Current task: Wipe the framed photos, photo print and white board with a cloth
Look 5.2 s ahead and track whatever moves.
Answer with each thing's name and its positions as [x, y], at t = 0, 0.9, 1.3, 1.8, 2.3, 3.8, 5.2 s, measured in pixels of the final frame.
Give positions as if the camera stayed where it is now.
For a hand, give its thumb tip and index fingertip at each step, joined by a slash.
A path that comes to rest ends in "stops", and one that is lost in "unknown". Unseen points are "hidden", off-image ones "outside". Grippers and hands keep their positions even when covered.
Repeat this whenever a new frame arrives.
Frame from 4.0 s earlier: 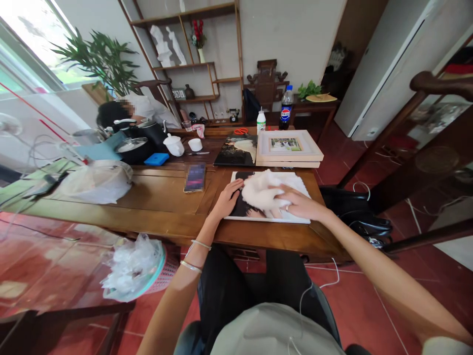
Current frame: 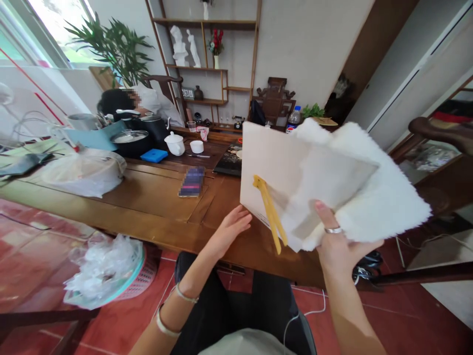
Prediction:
white fluffy cloth: hidden [319, 211] [286, 213] [285, 214] [286, 214] [283, 201] [281, 200]
left hand: [249, 214]/[249, 205] [237, 196]/[235, 198] [242, 203]/[237, 199] [238, 211]/[232, 201] [239, 205]/[242, 196] [235, 202]/[241, 194] [235, 202]/[240, 194]

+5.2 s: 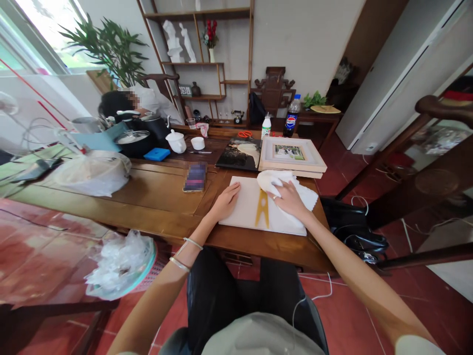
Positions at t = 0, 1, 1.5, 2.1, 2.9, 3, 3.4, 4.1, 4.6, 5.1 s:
white fluffy cloth: [283, 190] [263, 207] [262, 196] [261, 185] [287, 202] [287, 215] [286, 193] [289, 204] [278, 215] [273, 189]
right hand: [271, 194]/[267, 189] [254, 228]/[244, 219] [254, 217]/[245, 208] [254, 188]/[247, 183] [295, 223]/[279, 214] [301, 242]/[279, 233] [283, 205]/[278, 202] [284, 212]/[277, 203] [282, 242]/[267, 233] [269, 203]/[260, 193]

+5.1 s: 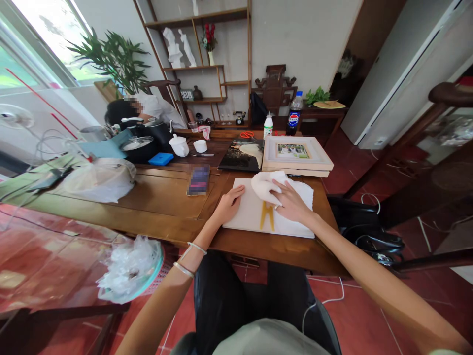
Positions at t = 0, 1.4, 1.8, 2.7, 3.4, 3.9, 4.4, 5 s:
white fluffy cloth: [277, 189] [274, 204] [251, 184] [290, 228] [293, 223] [294, 191] [293, 221] [272, 216]
right hand: [274, 204]/[264, 194] [274, 218]/[262, 208] [246, 181]/[244, 182] [315, 257]/[287, 251] [311, 252]/[285, 241] [291, 201]/[284, 195] [318, 240]/[295, 232] [280, 242]/[264, 233]

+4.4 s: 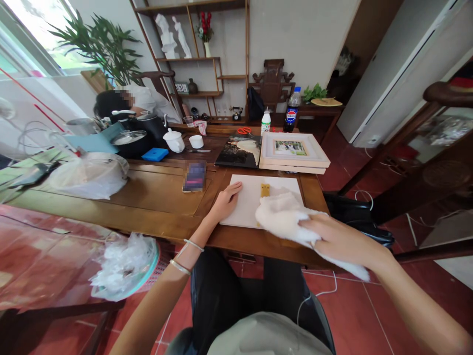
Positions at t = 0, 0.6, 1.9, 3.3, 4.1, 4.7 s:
white fluffy cloth: [290, 218] [269, 213] [265, 188] [290, 188] [288, 190] [288, 209]
right hand: [315, 236]/[292, 228] [277, 238]/[262, 230] [258, 187]/[253, 186] [289, 199]/[280, 193] [285, 203]/[277, 195] [288, 223]/[274, 215]

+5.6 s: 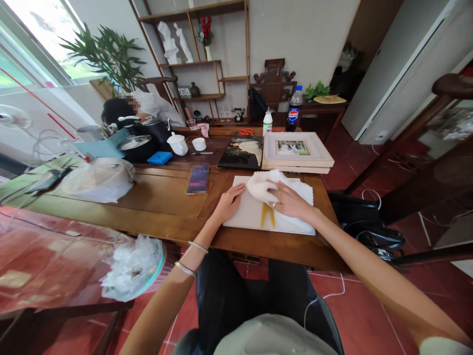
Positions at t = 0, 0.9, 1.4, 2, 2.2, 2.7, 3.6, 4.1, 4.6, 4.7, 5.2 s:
white fluffy cloth: [273, 190] [274, 193] [267, 186] [298, 227] [297, 205] [288, 224] [283, 216] [284, 188] [281, 210] [288, 195] [295, 221]
right hand: [272, 203]/[261, 194] [262, 194]/[255, 188] [262, 189]/[254, 181] [313, 250]/[292, 244] [290, 216]/[283, 207] [297, 251]/[282, 246] [298, 245]/[283, 241] [285, 197]/[279, 193] [313, 231]/[299, 236] [313, 218]/[299, 222] [309, 248]/[289, 244]

